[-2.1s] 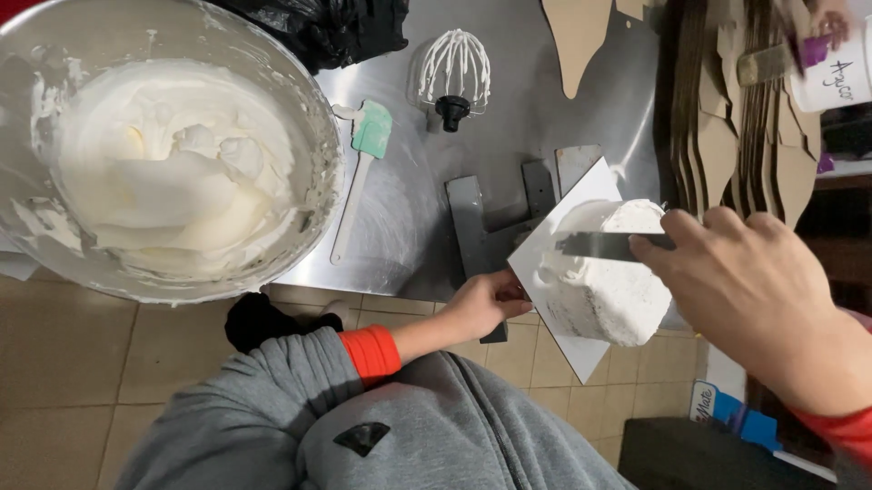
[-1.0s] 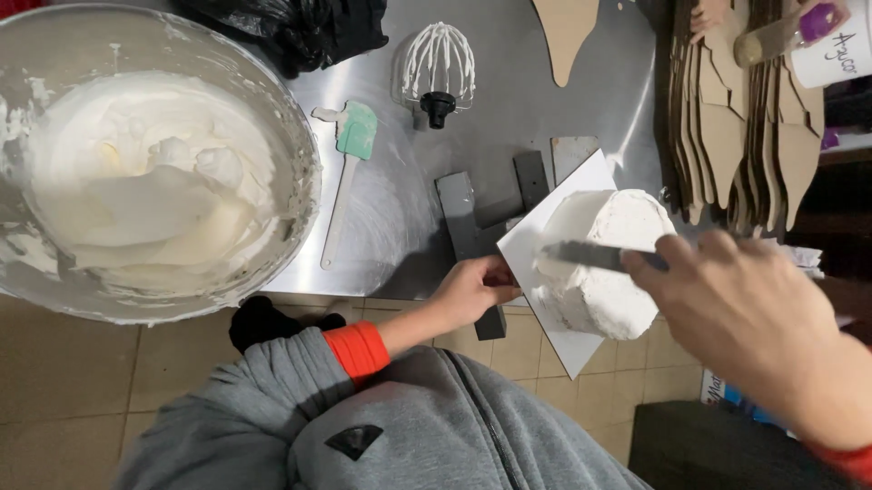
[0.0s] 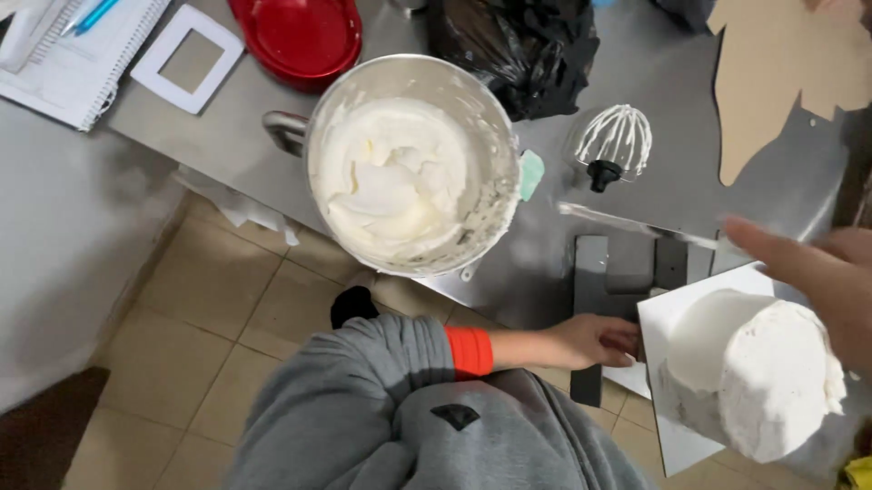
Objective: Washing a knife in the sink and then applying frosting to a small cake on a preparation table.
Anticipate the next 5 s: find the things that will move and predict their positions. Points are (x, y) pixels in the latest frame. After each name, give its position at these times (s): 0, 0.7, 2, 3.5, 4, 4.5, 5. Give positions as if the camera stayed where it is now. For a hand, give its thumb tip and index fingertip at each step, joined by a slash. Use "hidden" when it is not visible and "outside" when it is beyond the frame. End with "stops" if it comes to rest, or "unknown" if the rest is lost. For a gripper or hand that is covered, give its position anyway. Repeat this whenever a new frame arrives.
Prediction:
long metal icing spatula with wooden handle: (688, 238) (481, 222) (801, 338) (783, 300) (761, 357) (800, 302) (781, 325)
white frosted cake on square board: (747, 370) (690, 378) (726, 354) stops
left hand: (626, 360)/(639, 332) (624, 376)/(652, 343) (617, 398)/(627, 398) (618, 406)/(631, 408) (617, 407)/(631, 408) (617, 404)/(631, 404) (613, 381)/(624, 385)
right hand: (753, 261)/(677, 222) (471, 219)/(469, 205) (863, 399)/(845, 350) (848, 329)/(822, 307) (825, 396)/(777, 342) (857, 344)/(843, 319) (849, 365)/(805, 317)

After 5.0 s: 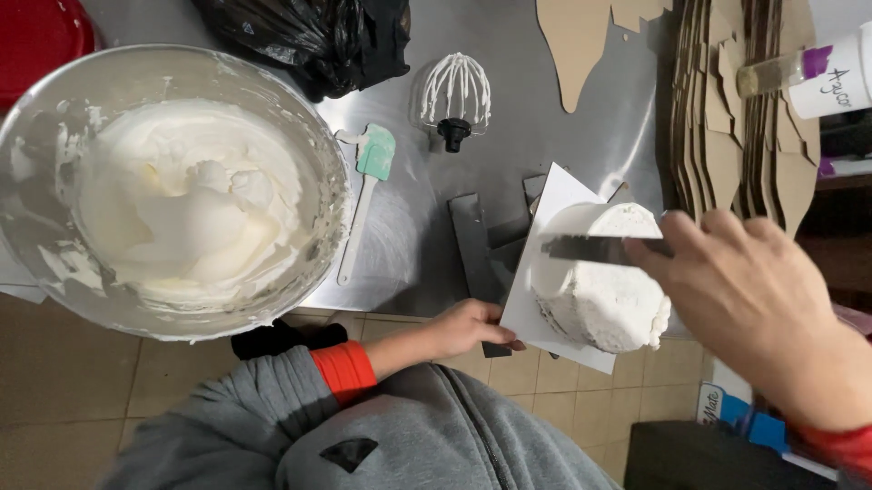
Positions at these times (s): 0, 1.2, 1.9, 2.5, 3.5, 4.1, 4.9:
long metal icing spatula with wooden handle: (627, 250) hidden (317, 235) (554, 203) (643, 294) (635, 243) (606, 287)
white frosted cake on square board: (595, 275) (591, 293) (575, 300) (596, 284) (597, 272) (592, 270) (590, 269)
left hand: (511, 336)/(522, 335) (516, 313)/(520, 304) (510, 309)/(520, 308) (500, 306)/(509, 297) (502, 280)/(512, 261) stops

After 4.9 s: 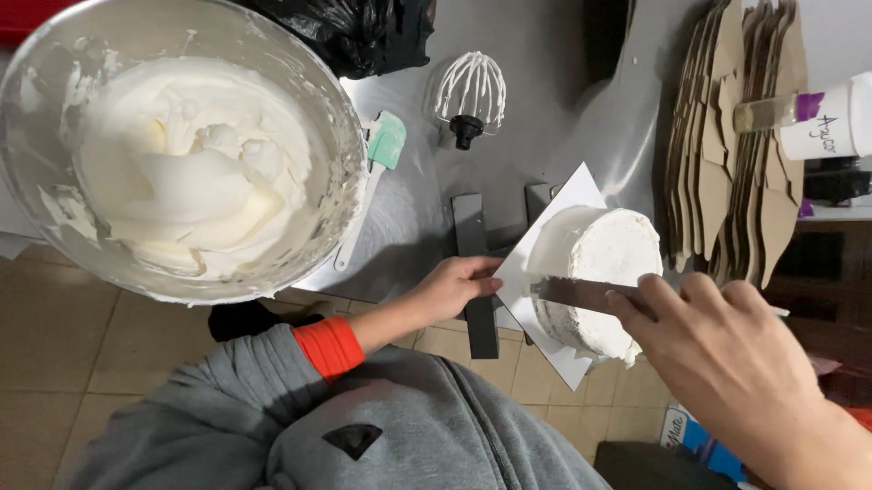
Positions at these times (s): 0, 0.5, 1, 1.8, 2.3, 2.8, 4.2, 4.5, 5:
long metal icing spatula with wooden handle: (610, 297) (624, 223) (633, 214) (624, 259) (618, 308) hidden (731, 269) (679, 261) (639, 233)
white frosted cake on square board: (590, 279) (587, 278) (586, 279) (591, 277) (594, 276) (603, 278) (589, 268) (589, 262) (597, 259)
gray metal cake turntable: (496, 249) (493, 255) (492, 256) (493, 283) (493, 286) (504, 261) (491, 259) (496, 260) (498, 258)
left hand: (500, 280)/(511, 265) (498, 296)/(510, 276) (498, 306)/(508, 289) (501, 253)/(509, 238) (502, 244)/(509, 232) (523, 327)/(537, 303) (508, 328)/(520, 283) (518, 356)/(533, 322) (518, 345)/(529, 320)
right hand: (672, 342)/(629, 284) (681, 266)/(654, 222) (683, 256)/(650, 209) (676, 295)/(632, 254) (678, 338)/(636, 292) unknown

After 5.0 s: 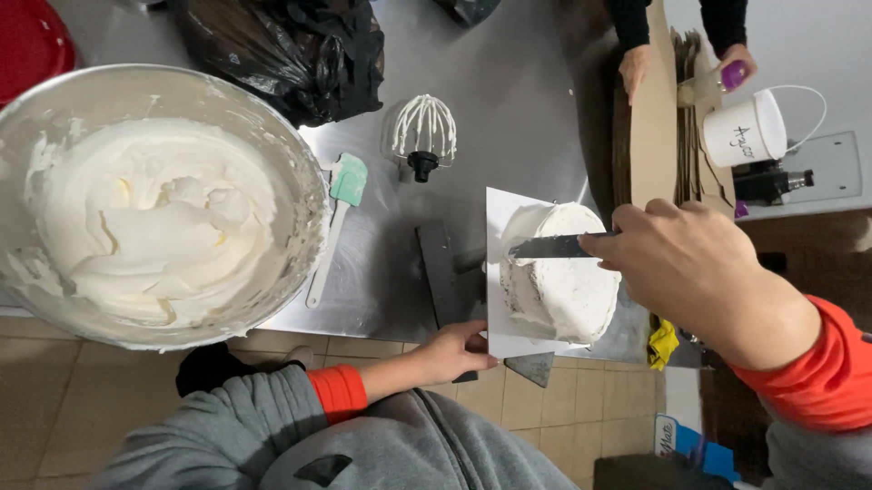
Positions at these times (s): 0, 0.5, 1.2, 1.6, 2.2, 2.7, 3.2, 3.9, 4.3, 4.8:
long metal icing spatula with wooden handle: (579, 245) (574, 259) (584, 270) (561, 265) (568, 287) (586, 206) (572, 283) (532, 219) (306, 219) (327, 222)
white frosted cake on square board: (555, 274) (550, 278) (547, 276) (542, 277) (550, 275) (556, 279) (552, 270) (556, 276) (529, 317) (530, 294)
gray metal cake turntable: (466, 283) (464, 287) (461, 284) (460, 283) (465, 285) (466, 287) (467, 284) (466, 284) (445, 289) (456, 285)
left hand: (494, 363)/(501, 339) (493, 369)/(501, 341) (495, 373)/(501, 342) (496, 376)/(502, 343) (491, 366)/(497, 339) (496, 368)/(497, 341) (480, 339)/(490, 316) (483, 326)/(487, 316) (480, 328)/(482, 324) (482, 341)/(479, 325)
right hand: (616, 264)/(588, 240) (618, 269)/(591, 259) (653, 289)/(604, 257) (604, 282)/(578, 255) (616, 300)/(584, 272) (617, 216)/(596, 210) (618, 298)/(586, 268) (524, 215)/(476, 183) (313, 224)/(294, 220) (338, 224)/(342, 214)

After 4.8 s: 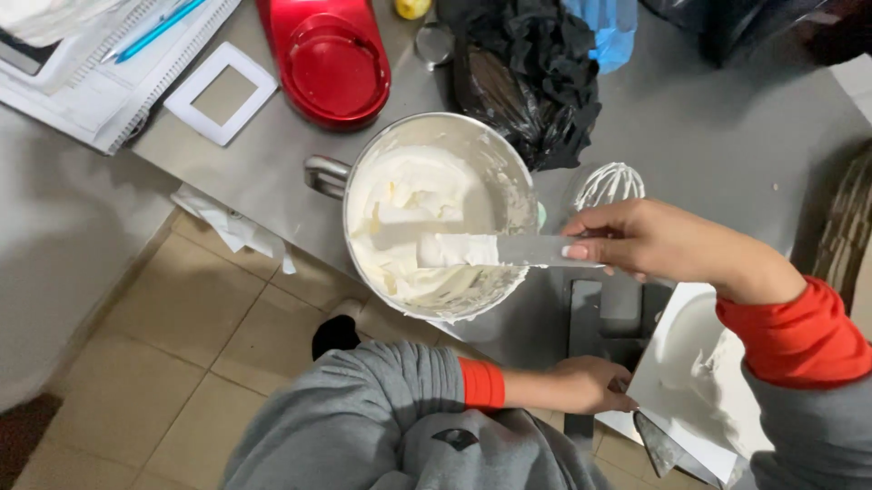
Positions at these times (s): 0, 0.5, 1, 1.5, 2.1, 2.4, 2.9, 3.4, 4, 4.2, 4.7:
long metal icing spatula with wooden handle: (556, 250) (859, 378) (792, 404) (769, 407) (760, 403) (772, 335) (769, 416) (788, 336) (797, 337) (807, 323) (794, 437)
white frosted cake on square board: (702, 381) (737, 368) (740, 371) (738, 373) (735, 371) (732, 368) (739, 373) (748, 373) (752, 376) (752, 377) (765, 385)
gray metal cake turntable: (616, 343) (624, 343) (627, 385) (625, 386) (625, 385) (626, 384) (632, 381) (642, 379) (649, 373) stops
left hand: (633, 408)/(629, 392) (634, 386)/(635, 376) (644, 351)/(645, 348) (645, 352)/(645, 350) (643, 350)/(644, 351) (642, 354)/(641, 350) (654, 339)/(640, 331) (656, 361)/(631, 370) (662, 344)/(635, 357) (662, 347)/(633, 357) (679, 315)/(666, 329)
right hand: (571, 255)/(566, 247) outside outside/(815, 404) (842, 455)/(785, 393) (835, 448)/(770, 391) (831, 363)/(781, 328) (841, 456)/(782, 406) (859, 359)/(812, 338) (841, 361)/(794, 333) (838, 333)/(816, 324) (862, 472)/(793, 417)

